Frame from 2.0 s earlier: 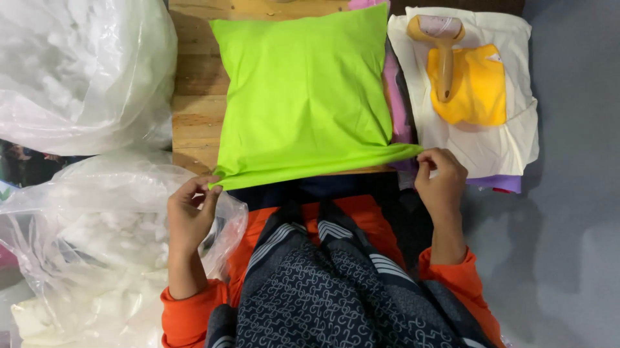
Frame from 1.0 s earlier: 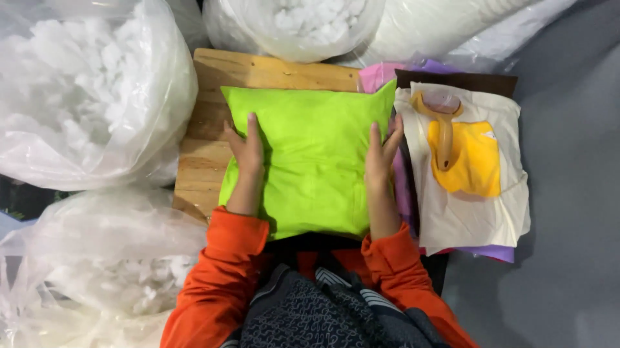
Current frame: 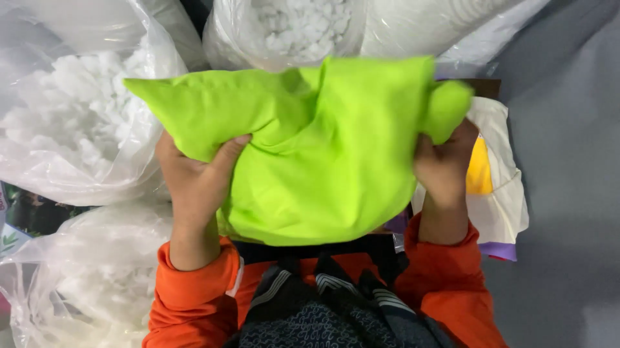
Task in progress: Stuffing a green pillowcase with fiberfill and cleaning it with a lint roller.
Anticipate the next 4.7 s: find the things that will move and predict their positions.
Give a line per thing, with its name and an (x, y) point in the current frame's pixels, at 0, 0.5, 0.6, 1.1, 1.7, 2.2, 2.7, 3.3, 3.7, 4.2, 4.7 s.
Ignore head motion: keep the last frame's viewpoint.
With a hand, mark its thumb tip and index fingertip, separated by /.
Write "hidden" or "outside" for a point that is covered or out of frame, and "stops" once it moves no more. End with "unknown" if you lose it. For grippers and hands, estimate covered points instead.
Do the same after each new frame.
lime green pillow: (310, 147) (294, 153) (294, 153) (290, 152) (289, 150) (289, 136) (288, 139) (290, 142) (289, 149) (279, 173) (318, 207)
left hand: (235, 127)/(209, 110) (266, 104)/(213, 64) (301, 111)/(276, 70) (291, 130)/(288, 101) (260, 110)/(227, 95) (291, 116)/(286, 93) (294, 155)/(286, 129) (300, 184)/(290, 156) (252, 193)/(215, 172) (224, 226)/(222, 187) (139, 170)/(164, 129)
right hand: (444, 108)/(463, 117) (378, 90)/(415, 52) (342, 103)/(357, 65) (311, 124)/(313, 97) (305, 115)/(316, 95) (285, 113)/(286, 91) (309, 143)/(308, 117) (292, 186)/(286, 163) (338, 192)/(363, 167) (363, 205)/(372, 167) (426, 166)/(437, 137)

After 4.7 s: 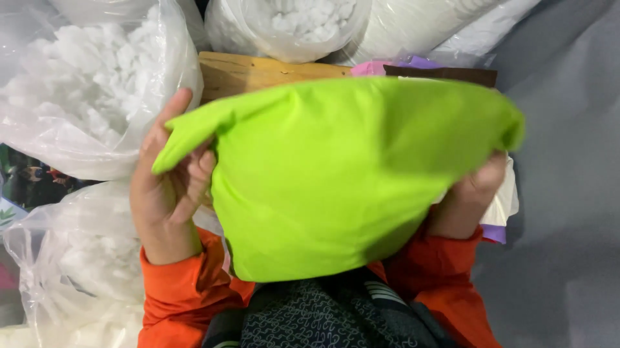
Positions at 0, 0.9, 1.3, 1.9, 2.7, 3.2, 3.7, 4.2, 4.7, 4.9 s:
lime green pillow: (334, 169) (299, 128) (301, 136) (302, 136) (304, 132) (305, 136) (297, 128) (295, 139) stops
yellow-handled lint roller: (428, 106) (428, 106) (428, 106) (428, 106) (428, 106) (428, 106) (428, 106) (429, 89) (262, 113) (247, 86)
left hand: (163, 132)/(184, 97) (299, 138)/(297, 113) (298, 129)/(295, 111) (288, 105)/(279, 86) (280, 110)/(265, 84) (285, 146)/(265, 124) (282, 161)/(260, 137) (268, 151)/(239, 128) (250, 149)/(215, 130) (251, 146)/(218, 129)
right hand: (427, 147)/(438, 121) (301, 134)/(301, 113) (307, 140)/(305, 122) (312, 108)/(312, 88) (345, 102)/(352, 80) (336, 141)/(342, 121) (358, 150)/(358, 131) (425, 118)/(432, 92) (270, 130)/(261, 114) (254, 103)/(248, 89)

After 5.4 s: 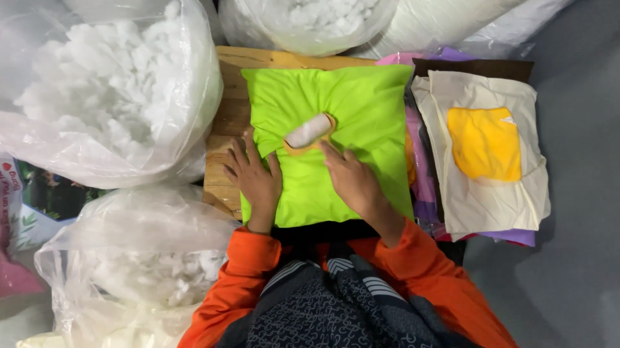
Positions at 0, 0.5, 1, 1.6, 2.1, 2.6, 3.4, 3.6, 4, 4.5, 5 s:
yellow-handled lint roller: (316, 139) (368, 137) (349, 81) (405, 153) (388, 76) (427, 184) (421, 187) (373, 193) (340, 196) (320, 195) (357, 177)
left hand: (274, 155)/(247, 134) (353, 182)/(324, 137) (352, 176)/(320, 133) (390, 196)/(363, 143) (385, 195)/(355, 144) (338, 176)/(320, 148) (267, 170)/(249, 167) (260, 179)/(253, 183) (256, 182)/(257, 184) (256, 200)/(243, 187) (247, 204)/(238, 191)
right hand: (327, 163)/(319, 144) (376, 156)/(371, 135) (350, 100)/(349, 80) (414, 172)/(409, 149) (394, 90)/(390, 73) (443, 206)/(438, 179) (442, 199)/(435, 183) (398, 199)/(388, 185) (361, 204)/(348, 192) (344, 200)/(331, 186) (380, 186)/(367, 174)

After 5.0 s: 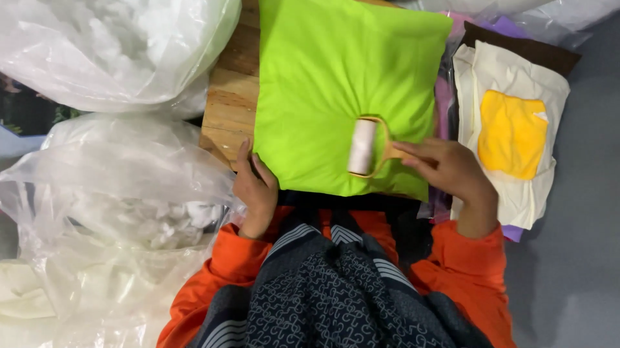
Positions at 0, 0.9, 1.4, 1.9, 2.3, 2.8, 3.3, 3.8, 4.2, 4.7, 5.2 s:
yellow-handled lint roller: (382, 149) (355, 157) (393, 129) (355, 110) (455, 158) (301, 51) (430, 106) (355, 34) (355, 22) (459, 103) (411, 18)
left hand: (252, 156)/(244, 141) (254, 145)/(255, 132) (324, 138)/(273, 102) (332, 154)/(263, 100) (334, 145)/(292, 92) (332, 114)/(287, 71) (334, 113)/(287, 67) (350, 109)/(311, 54) (351, 108)/(309, 55) (351, 111)/(310, 62) (352, 111)/(312, 61)
right hand: (405, 163)/(393, 147) (377, 172)/(366, 156) (417, 152)/(411, 126) (376, 125)/(368, 107) (475, 167)/(468, 149) (320, 62)/(310, 46) (453, 121)/(449, 105) (376, 44)/(370, 23) (375, 29)/(370, 9) (475, 116)/(474, 99) (425, 30)/(425, 19)

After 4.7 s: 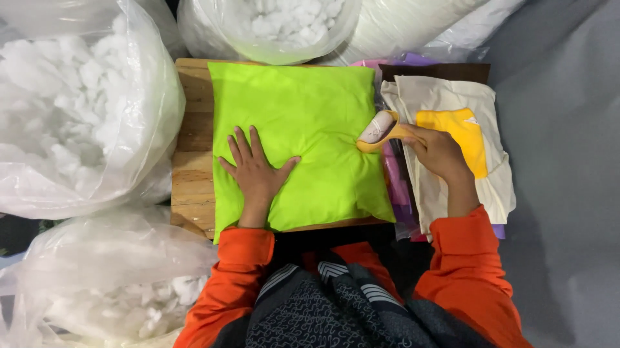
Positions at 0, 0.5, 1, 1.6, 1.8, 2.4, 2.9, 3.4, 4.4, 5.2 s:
lime green pillow: (296, 147) (297, 146) (298, 154) (301, 153) (323, 171) (305, 163) (295, 160) (285, 146) (288, 149) (288, 154)
yellow-handled lint roller: (389, 130) (332, 74) (388, 180) (385, 166) (495, 139) (451, 68) (341, 176) (249, 92) (272, 173) (382, 204)
left hand: (299, 160)/(253, 129) (300, 160)/(254, 128) (297, 170)/(254, 138) (244, 229)/(238, 191) (221, 209)/(196, 198) (202, 89)/(183, 78) (284, 188)/(255, 161) (281, 176)/(241, 152) (288, 219)/(217, 194) (257, 230)/(206, 204)
right hand: (405, 138)/(401, 124) (346, 81)/(344, 72) (396, 197)/(408, 197) (373, 195)/(387, 184) (431, 168)/(452, 185) (412, 100)/(416, 94) (358, 196)/(356, 168) (260, 108)/(250, 94) (288, 192)/(273, 178) (403, 219)/(386, 205)

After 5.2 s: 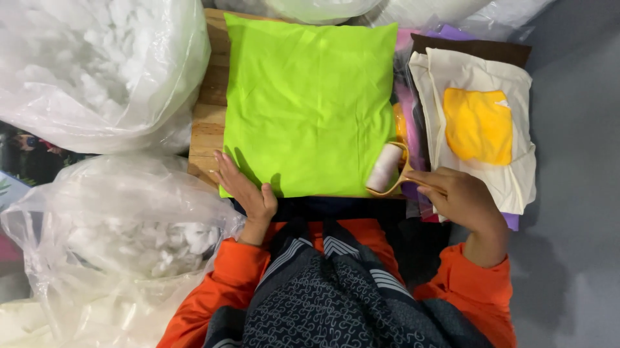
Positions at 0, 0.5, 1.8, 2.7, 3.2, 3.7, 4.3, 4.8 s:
lime green pillow: (310, 111) (313, 106) (318, 106) (313, 104) (314, 108) (314, 106) (315, 108) (302, 122)
yellow-handled lint roller: (399, 172) (254, 156) (281, 99) (273, 39) (389, 112) (364, 61) (391, 129) (412, 72)
left hand: (272, 184)/(225, 153) (241, 187)/(201, 159) (305, 148)/(252, 113) (318, 127)/(279, 91) (317, 130)/(279, 92) (338, 153)/(317, 100) (334, 154)/(310, 101) (317, 166)/(290, 115)
right hand: (419, 188)/(403, 174) (281, 166)/(260, 159) (306, 113)/(287, 98) (292, 54)/(280, 38) (406, 126)/(395, 111) (375, 76)/(370, 56) (407, 148)/(397, 127) (414, 98)/(422, 77)

